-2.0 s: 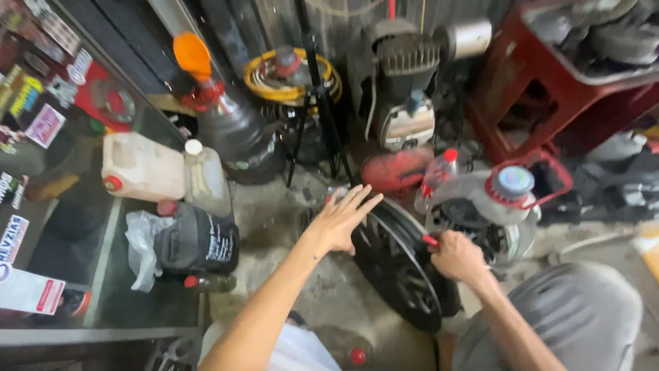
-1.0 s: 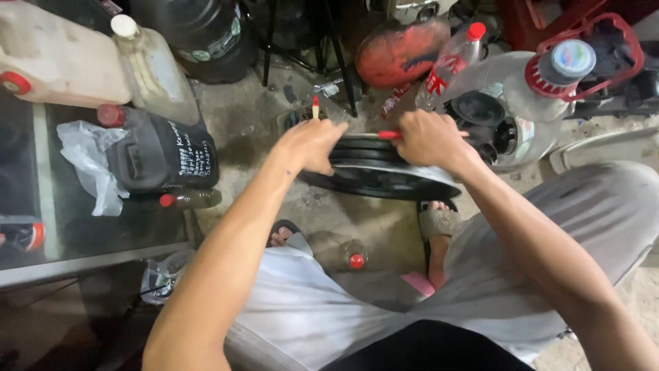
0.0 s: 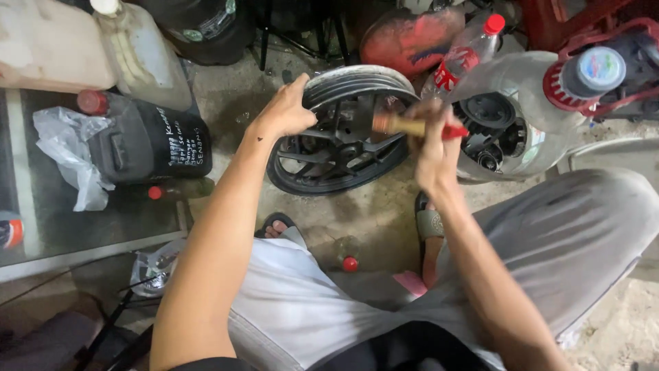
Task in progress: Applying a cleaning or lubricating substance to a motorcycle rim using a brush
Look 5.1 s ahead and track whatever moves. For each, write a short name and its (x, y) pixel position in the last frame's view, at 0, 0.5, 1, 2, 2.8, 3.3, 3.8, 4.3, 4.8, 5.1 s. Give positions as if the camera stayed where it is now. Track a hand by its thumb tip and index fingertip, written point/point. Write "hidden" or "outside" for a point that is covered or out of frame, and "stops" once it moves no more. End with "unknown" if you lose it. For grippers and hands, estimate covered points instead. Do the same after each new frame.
wooden brush with red tip: (417, 127) (361, 167) (391, 148) (363, 152) (390, 158) (358, 246) (356, 214) (384, 195) (387, 188) (365, 209)
small clear bottle with red cap: (349, 256) (349, 256) (349, 256) (349, 256) (349, 256) (345, 259) (331, 206) (357, 196) (361, 195) (344, 190)
left hand: (311, 122)/(312, 92) (312, 120)/(316, 90) (309, 121)/(311, 85) (315, 123)/(319, 88) (355, 107)/(323, 98) (352, 106)/(318, 77) (351, 105)/(322, 82) (350, 101)/(313, 74) (349, 99)/(317, 78) (349, 100)/(313, 74)
right hand: (445, 111)/(402, 118) (358, 175)/(357, 159) (381, 141)/(372, 143) (354, 144)/(343, 143) (381, 157)/(374, 163) (372, 255)/(333, 246) (335, 229)/(335, 222) (363, 203)/(368, 197) (368, 193)/(359, 197) (342, 221)/(351, 214)

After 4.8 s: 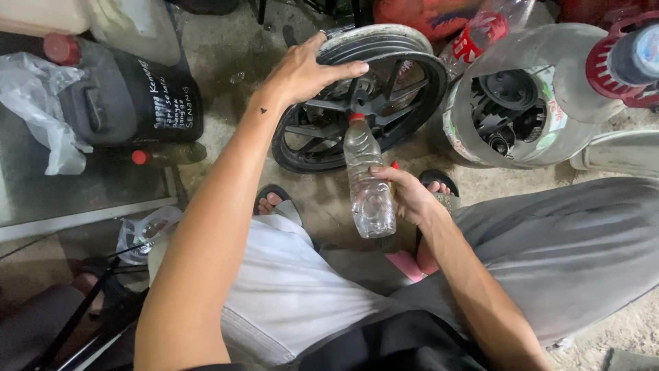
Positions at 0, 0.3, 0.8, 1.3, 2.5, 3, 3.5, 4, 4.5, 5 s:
wooden brush with red tip: (394, 169) (369, 189) (355, 190) (381, 167) (380, 155) (373, 156) (363, 153) (352, 153) (356, 157) (366, 152)
small clear bottle with red cap: (368, 177) (349, 170) (343, 192) stops
left hand: (364, 67)/(328, 37) (365, 68)/(323, 32) (363, 71)/(321, 34) (364, 68)/(324, 34) (363, 73)/(323, 36) (365, 74)/(326, 34) (372, 79)/(343, 41) (375, 82)/(338, 40) (378, 82)/(341, 38) (375, 85)/(345, 57)
right hand: (374, 173)/(363, 176) (343, 201)/(353, 193) (344, 205)/(340, 180) (376, 176)/(376, 176) (373, 150)/(370, 138) (359, 150)/(360, 156) (350, 148)/(348, 153) (342, 147)/(338, 150) (348, 153)/(348, 153) (356, 147)/(355, 142)

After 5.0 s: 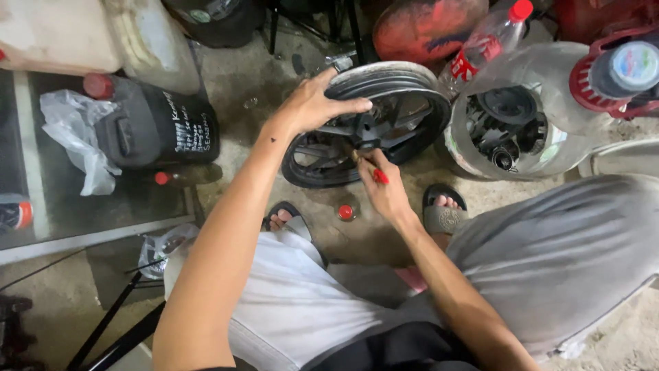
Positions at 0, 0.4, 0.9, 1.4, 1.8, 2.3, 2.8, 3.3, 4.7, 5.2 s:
wooden brush with red tip: (369, 167) (352, 173) (357, 170) (355, 176) (412, 149) (425, 144) (399, 152) (398, 151) (395, 156) (405, 157)
left hand: (371, 106)/(345, 81) (375, 106)/(350, 78) (377, 102)/(342, 72) (373, 106)/(344, 80) (380, 104)/(351, 78) (373, 103)/(346, 83) (372, 106)/(345, 88) (376, 107)/(349, 88) (365, 115)/(343, 98) (366, 113)/(343, 97)
right hand: (359, 163)/(358, 157) (337, 172)/(333, 170) (344, 164)/(341, 161) (343, 174)/(344, 171) (407, 139)/(402, 142) (417, 132)/(410, 139) (389, 141)/(387, 148) (390, 140)/(386, 145) (388, 147)/(385, 152) (392, 150)/(390, 153)

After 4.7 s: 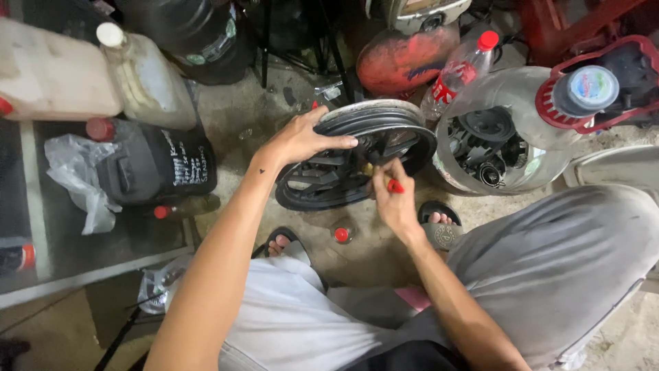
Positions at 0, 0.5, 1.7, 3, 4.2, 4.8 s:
wooden brush with red tip: (383, 178) (392, 179) (379, 182) (387, 175) (333, 198) (347, 187)
right hand: (375, 170)/(373, 175) (379, 173)/(377, 176) (373, 172)/(372, 180) (385, 167)/(380, 173) (327, 190)/(325, 200) (341, 185)/(341, 182)

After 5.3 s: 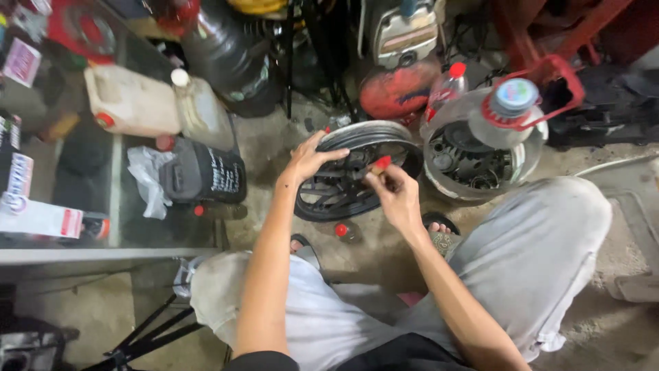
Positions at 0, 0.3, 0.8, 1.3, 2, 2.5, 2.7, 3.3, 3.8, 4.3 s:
black motorcycle wheel rim: (357, 171) (353, 179) (350, 182) (348, 179) (337, 173) (347, 171) stops
wooden brush with red tip: (375, 170) (397, 165) (395, 179) (387, 177) (376, 175) (378, 182) (379, 180) (369, 187) (374, 182) (366, 190)
left hand: (348, 152)/(332, 140) (346, 158)/(326, 141) (351, 161)/(334, 146) (342, 163)/(340, 141) (329, 159)/(327, 147) (349, 156)/(345, 146) (348, 157)/(345, 148) (352, 157)/(347, 145) (350, 158)/(343, 142) (353, 160)/(348, 150)
right hand: (367, 177)/(371, 171) (388, 169)/(386, 162) (371, 183)/(389, 173) (362, 182)/(381, 171) (359, 178)/(368, 175) (358, 174)/(364, 175) (362, 173)/(366, 175) (347, 179)/(355, 180) (359, 176)/(361, 178) (354, 184)/(351, 185)

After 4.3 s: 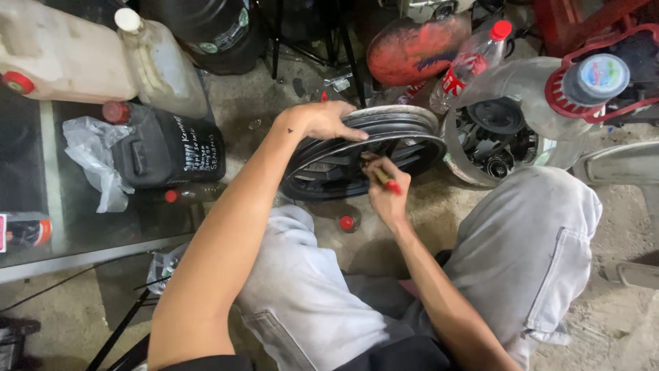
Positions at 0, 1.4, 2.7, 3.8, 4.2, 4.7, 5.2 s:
wooden brush with red tip: (382, 176) (400, 180) (357, 179) (332, 183) (349, 186) (390, 171) (387, 168)
right hand: (366, 169)/(365, 171) (382, 165)/(385, 168) (330, 170)/(339, 169) (321, 189)/(318, 183) (331, 188)/(329, 184) (374, 163)/(375, 160) (375, 159)/(375, 157)

